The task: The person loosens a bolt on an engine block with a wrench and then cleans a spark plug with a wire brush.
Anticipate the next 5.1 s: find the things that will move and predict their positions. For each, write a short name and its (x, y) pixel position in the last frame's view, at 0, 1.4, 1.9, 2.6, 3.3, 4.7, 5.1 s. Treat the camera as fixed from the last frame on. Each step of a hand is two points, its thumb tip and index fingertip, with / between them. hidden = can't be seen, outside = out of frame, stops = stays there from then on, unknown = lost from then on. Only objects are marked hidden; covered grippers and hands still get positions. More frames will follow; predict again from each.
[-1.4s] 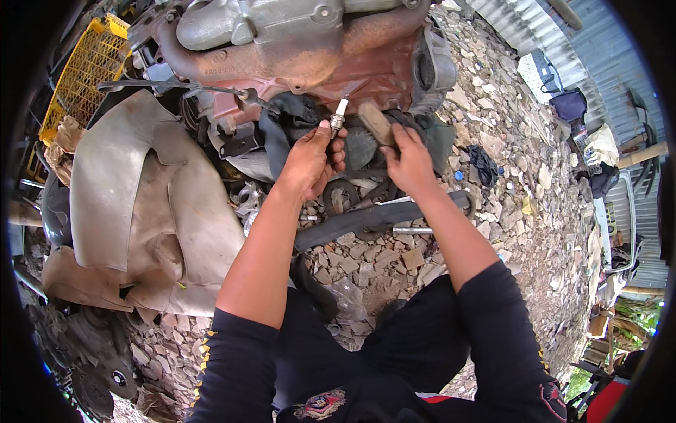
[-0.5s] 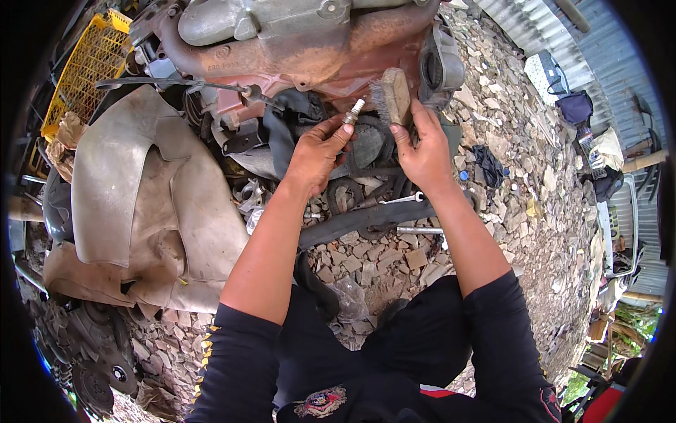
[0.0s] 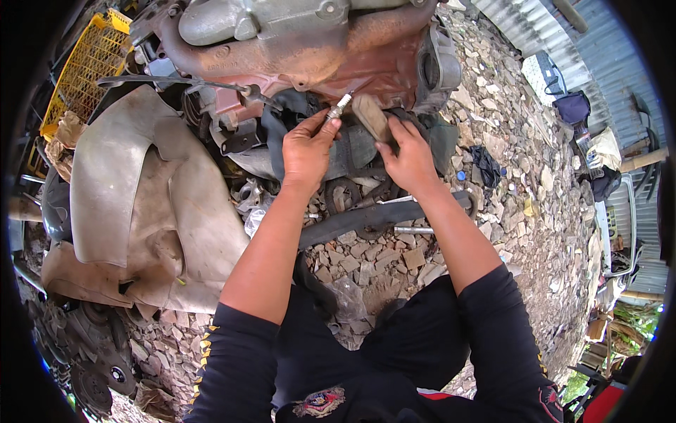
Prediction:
wooden-handled wire brush: (373, 119) (386, 104) (380, 97) (375, 104) (409, 92) (386, 109) (386, 105)
spark plug: (338, 109) (340, 109) (351, 117) (346, 113) (359, 111) (340, 134) (333, 122)
left hand: (340, 121)/(333, 113) (331, 117)/(342, 123) (341, 126)/(345, 123) (333, 124)/(341, 122) (344, 125)/(347, 110) (330, 117)/(334, 116) (340, 134)/(336, 118)
right hand: (380, 142)/(389, 116) (389, 131)/(403, 106) (385, 123)/(397, 99) (378, 128)/(391, 101) (399, 117)/(412, 94) (386, 136)/(400, 116) (384, 134)/(399, 112)

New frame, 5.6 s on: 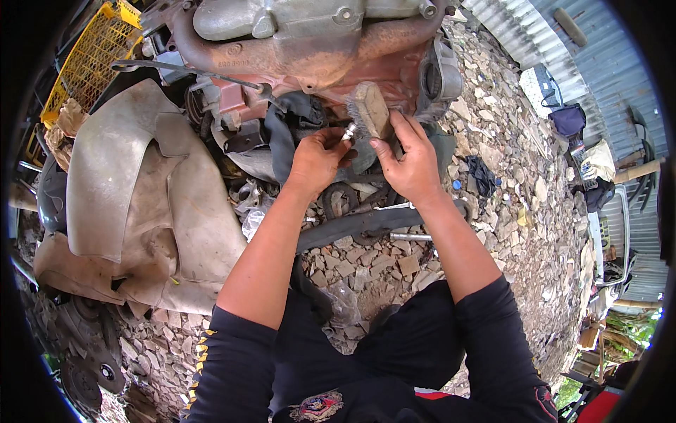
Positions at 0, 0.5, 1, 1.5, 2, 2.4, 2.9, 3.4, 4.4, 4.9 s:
wooden-handled wire brush: (372, 112) (363, 107) (369, 138) (385, 110) (381, 141) (381, 130) (374, 120) (390, 121) (380, 106) (386, 123)
spark plug: (350, 131) (339, 122) (333, 112) (336, 125) (356, 123) (347, 121) (349, 126) (344, 117) (351, 128) (342, 112)
left hand: (346, 141)/(343, 132) (335, 126)/(337, 128) (328, 121)/(333, 129) (332, 131)/(340, 143) (344, 129)/(354, 146) (338, 128)/(348, 144) (345, 128)/(354, 142) (336, 120)/(348, 132) (346, 136)/(337, 135) (335, 120)/(330, 121)
right hand: (375, 141)/(390, 112) (371, 140)/(382, 114) (379, 153)/(388, 131) (381, 140)/(396, 116) (385, 154)/(394, 129) (387, 145)/(395, 121) (383, 142)/(390, 116) (392, 142)/(401, 119) (384, 134)/(400, 109) (390, 143)/(403, 119)

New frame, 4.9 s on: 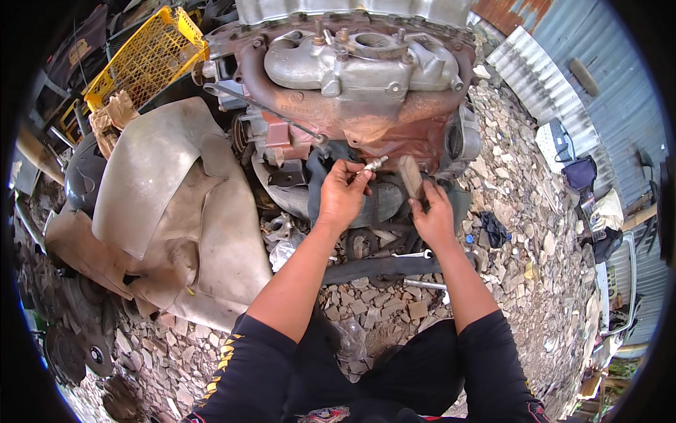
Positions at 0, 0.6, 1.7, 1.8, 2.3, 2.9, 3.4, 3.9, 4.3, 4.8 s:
wooden-handled wire brush: (411, 179) (402, 180) (417, 182) (416, 181) (415, 179) (436, 190) (442, 191) (437, 171) (427, 170) (407, 164)
spark plug: (375, 165) (371, 165) (293, 39) (293, 42) hidden hidden hidden hidden hidden hidden
spark plug: hidden hidden hidden hidden hidden hidden hidden (372, 185) (392, 188) (387, 181)
left hand: (369, 172)/(364, 172) (370, 173)/(364, 170) (287, 44)/(280, 39) (289, 47)/(285, 37) (227, 155)/(232, 158) (328, 258)/(329, 255) (328, 259)/(331, 255) (364, 185)/(363, 183) (387, 193)/(386, 188) (381, 187)/(380, 195)
right hand: (413, 196)/(426, 176) (409, 199)/(418, 178) (419, 205)/(431, 185) (418, 204)/(430, 184) (418, 203)/(429, 185) (435, 211)/(447, 194) (441, 214)/(453, 197) (433, 197)/(447, 181) (422, 198)/(436, 177) (407, 197)/(420, 173)

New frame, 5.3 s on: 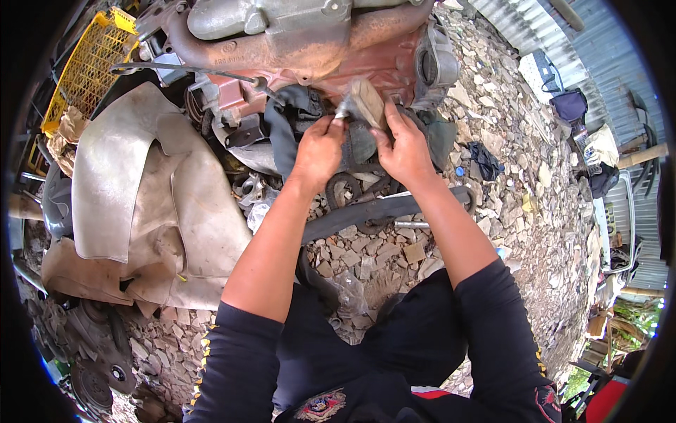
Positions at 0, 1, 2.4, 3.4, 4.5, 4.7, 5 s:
wooden-handled wire brush: (368, 106) (372, 99) (395, 78) (373, 103) (365, 104) (375, 82) (372, 101)
spark plug: (342, 112) (351, 109) (359, 102) (340, 98) (339, 103) (341, 99) (340, 96)
left hand: (334, 118)/(342, 128) (340, 117)/(349, 130) (349, 116)/(344, 106) (331, 115)/(327, 107) (333, 111)/(331, 107) (337, 111)/(333, 109) (335, 113)/(336, 114)
right hand: (376, 129)/(385, 103) (386, 122)/(399, 95) (388, 110)/(409, 80) (379, 127)/(390, 100) (375, 130)/(383, 102) (380, 117)/(394, 91) (378, 127)/(390, 100)

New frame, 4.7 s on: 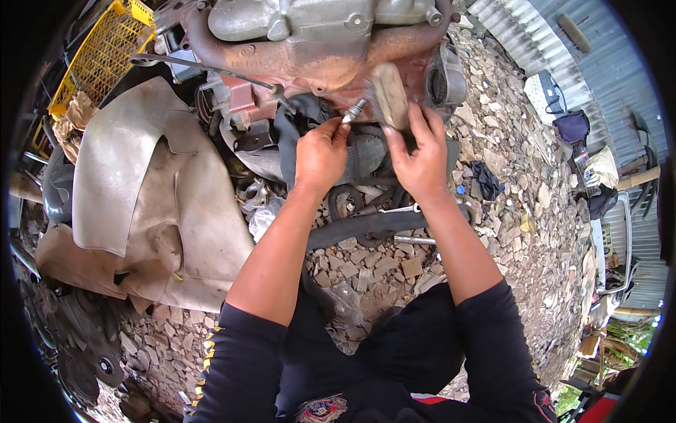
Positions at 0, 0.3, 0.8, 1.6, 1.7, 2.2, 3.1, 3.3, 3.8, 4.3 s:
wooden-handled wire brush: (389, 97) (384, 116) (377, 98) (383, 121) (396, 122) (389, 102) (407, 101) (407, 124) (421, 90) (390, 117)
spark plug: (354, 112) (353, 109) (354, 116) (355, 106) (357, 101) (359, 115) (357, 112) (368, 111) (372, 108) (358, 121)
left hand: (349, 123)/(345, 121) (347, 125)/(347, 126) (345, 122)/(350, 138) (343, 113)/(354, 131) (341, 112)/(352, 127) (347, 116)/(358, 132) (349, 119)/(359, 137) (357, 117)/(365, 136) (365, 123)/(368, 120) (352, 122)/(355, 117)
right hand: (391, 133)/(406, 108) (389, 143)/(402, 116) (384, 136)/(395, 109) (388, 146)/(400, 122) (401, 141)/(414, 118) (393, 129)/(411, 103) (397, 132)/(414, 107) (410, 142)/(424, 123) (418, 118)/(430, 96) (393, 143)/(408, 111)

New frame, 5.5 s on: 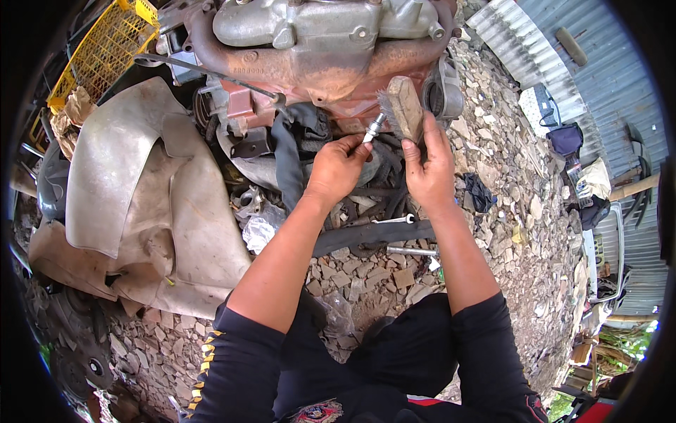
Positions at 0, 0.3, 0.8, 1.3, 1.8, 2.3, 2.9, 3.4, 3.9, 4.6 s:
wooden-handled wire brush: (404, 110) (404, 134) (391, 111) (386, 140) (388, 112) (390, 109) (405, 109) (386, 143) (383, 113) (384, 126)
spark plug: (374, 129) (363, 115) (358, 126) (356, 117) (354, 123) (359, 124) (365, 126) (351, 122) (347, 126) (357, 131)
left hand: (368, 147)/(366, 142) (358, 134)/(350, 126) (354, 139)/(345, 129) (349, 133)/(341, 126) (346, 135)/(339, 128) (349, 136)/(340, 125) (353, 139)/(347, 131) (340, 133)/(344, 144) (335, 132)/(341, 147) (347, 135)/(351, 151)
right hand: (406, 138)/(424, 108) (409, 151)/(421, 127) (390, 143)/(406, 114) (394, 157)/(407, 131) (385, 148)/(400, 119) (391, 144)/(408, 117) (396, 143)/(412, 117) (395, 163)/(406, 136) (382, 150)/(397, 122) (391, 151)/(404, 125)

